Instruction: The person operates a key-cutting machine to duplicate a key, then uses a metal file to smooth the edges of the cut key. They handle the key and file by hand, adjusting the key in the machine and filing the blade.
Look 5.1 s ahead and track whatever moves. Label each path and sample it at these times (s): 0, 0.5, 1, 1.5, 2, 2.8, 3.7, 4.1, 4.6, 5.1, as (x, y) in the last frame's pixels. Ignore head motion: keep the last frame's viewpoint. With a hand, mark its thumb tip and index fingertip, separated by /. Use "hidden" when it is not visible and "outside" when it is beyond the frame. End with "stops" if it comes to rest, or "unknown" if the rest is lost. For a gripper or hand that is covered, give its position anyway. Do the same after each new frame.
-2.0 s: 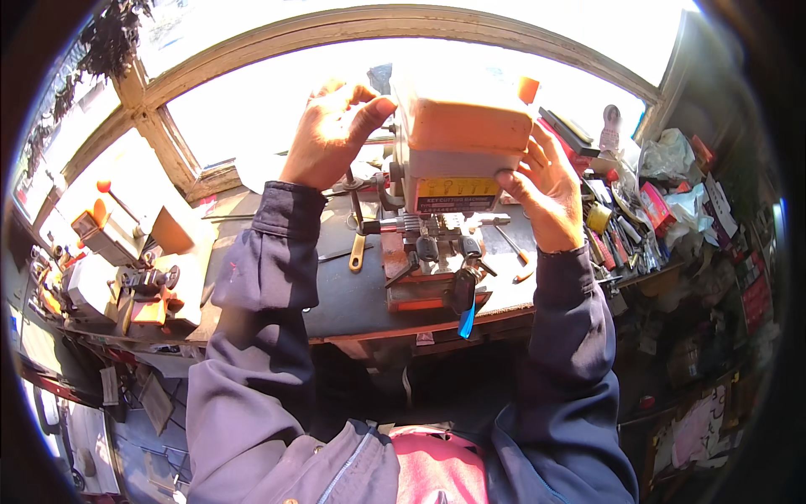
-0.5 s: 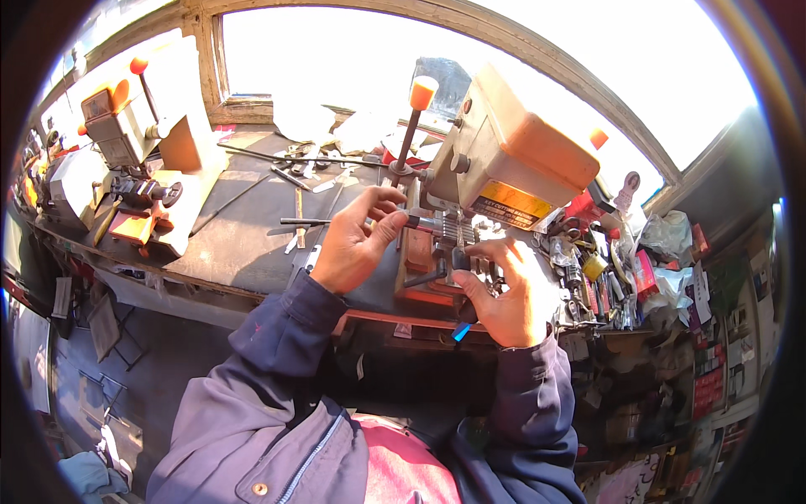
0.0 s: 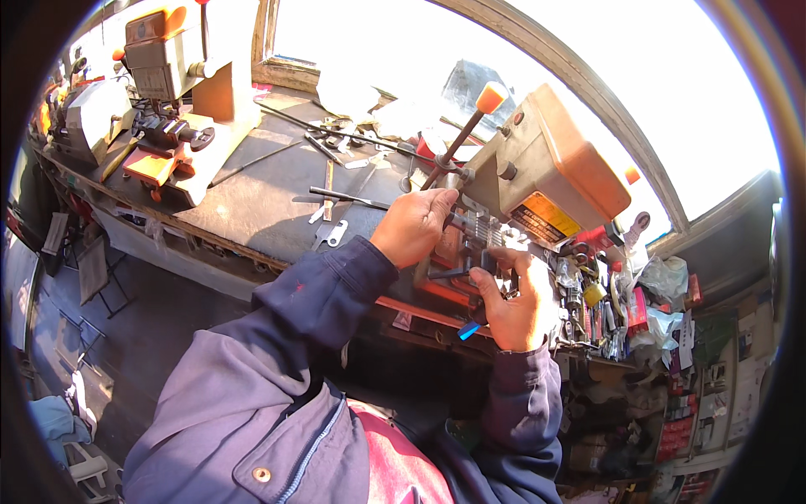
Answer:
black-headed key: (487, 261) (488, 262) (488, 261) (492, 260) (363, 239) (355, 291) (367, 341) (371, 346) (423, 336) (506, 251)
black clamp knob: (447, 218) (450, 215) (450, 208) (438, 209) stops
left hand: (456, 200)/(453, 204) (461, 201)/(455, 195) (451, 222)/(442, 205) (442, 238)/(428, 202) (371, 397)/(377, 380) (346, 327)/(350, 308) (336, 318)/(354, 336) (344, 330)/(355, 343) (363, 323)/(366, 325) (426, 238)/(443, 210)
right hand: (476, 273)/(494, 253) (477, 271)/(494, 251) (480, 271)/(497, 251) (488, 269)/(503, 253) (368, 227)/(376, 223) (361, 298)/(358, 280) (374, 340)/(369, 331) (377, 345)/(372, 335) (419, 342)/(413, 329) (498, 251)/(503, 234)

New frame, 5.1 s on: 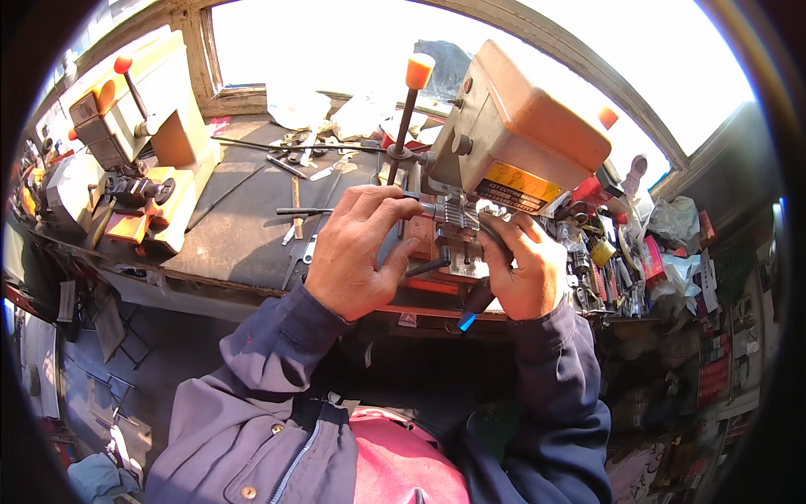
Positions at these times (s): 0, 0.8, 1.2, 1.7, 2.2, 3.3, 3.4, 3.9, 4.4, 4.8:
black-headed key: (492, 237) (464, 260) (465, 247) (466, 245) (470, 245) stops
left hand: (406, 241)/(415, 209) (418, 203)/(423, 191) (414, 205)/(417, 199) (413, 206)/(420, 197) (400, 203)/(400, 212) (400, 218)/(400, 194) (394, 219)/(399, 193) (386, 210)/(389, 200) (404, 215)/(400, 196) (383, 86)/(388, 79)
right hand: (485, 238)/(487, 220) (467, 279)/(471, 239) (459, 268)/(466, 225) (456, 268)/(462, 221) (443, 279)/(466, 218) (443, 279)/(466, 218) (443, 281)/(465, 219) (444, 279)/(465, 219) (458, 282)/(479, 230) (558, 197)/(616, 159)

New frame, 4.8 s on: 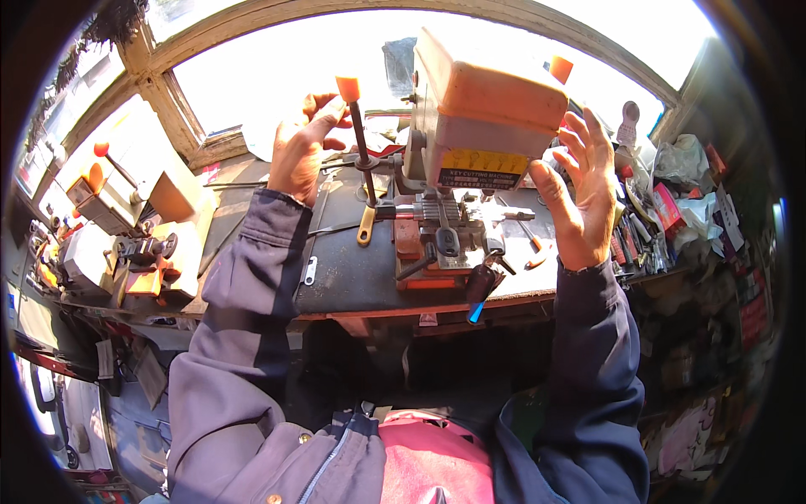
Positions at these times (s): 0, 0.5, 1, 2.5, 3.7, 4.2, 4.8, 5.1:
long black lever with orange knob: (358, 129) (358, 129) (358, 129) (362, 114) (370, 174) (368, 183) (369, 184) (369, 177)
short metal lever with orange knob: (559, 69) (559, 69) (559, 69) (577, 104) (586, 127) stops
left hand: (334, 105)/(341, 96) (411, 99)/(409, 97) (401, 90)/(405, 94) (426, 140)/(397, 56) (430, 141)/(411, 56) (445, 144)/(414, 54) (449, 142)/(396, 61) (431, 95)/(392, 56)
right hand: (530, 167)/(588, 110) (509, 151)/(548, 88) (504, 151)/(551, 84) (499, 146)/(543, 111) (512, 151)/(552, 120) (516, 151)/(551, 121) (516, 151)/(556, 115) (516, 151)/(557, 115)

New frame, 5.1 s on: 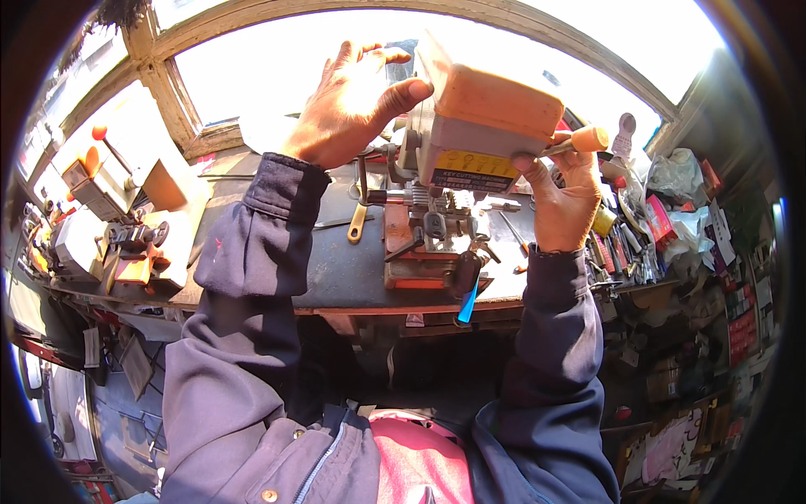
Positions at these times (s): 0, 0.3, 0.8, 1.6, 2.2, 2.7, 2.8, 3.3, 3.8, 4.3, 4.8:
long black lever with orange knob: (363, 174) (362, 174) (361, 175) (363, 175) (363, 177) (361, 111) stops
left hand: (430, 96)/(394, 55) (431, 98)/(396, 55) (437, 104)/(401, 60) (437, 104)/(402, 65) (439, 113)/(402, 68) (430, 137)/(401, 58) stops
right hand: (510, 156)/(553, 122) (510, 157)/(551, 126) (510, 156)/(552, 124) (510, 156)/(554, 121) (508, 156)/(552, 124) (506, 154)/(542, 136) (505, 154)/(541, 138) (502, 155)/(540, 131) (503, 154)/(544, 128) (497, 152)/(544, 121) (504, 153)/(546, 128)

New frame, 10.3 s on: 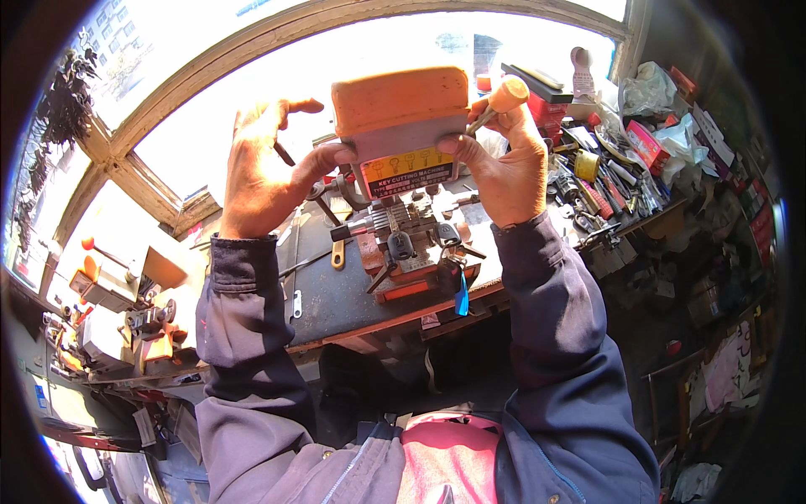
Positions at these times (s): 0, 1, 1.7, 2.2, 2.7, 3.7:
long black lever with orange knob: (286, 155) (283, 152) (282, 148) (298, 171) stops
left hand: (357, 157)/(311, 113) (356, 155)/(312, 109) (352, 150)/(311, 106) (324, 119)/(309, 103) (325, 114)/(311, 102) (331, 115)/(310, 101)

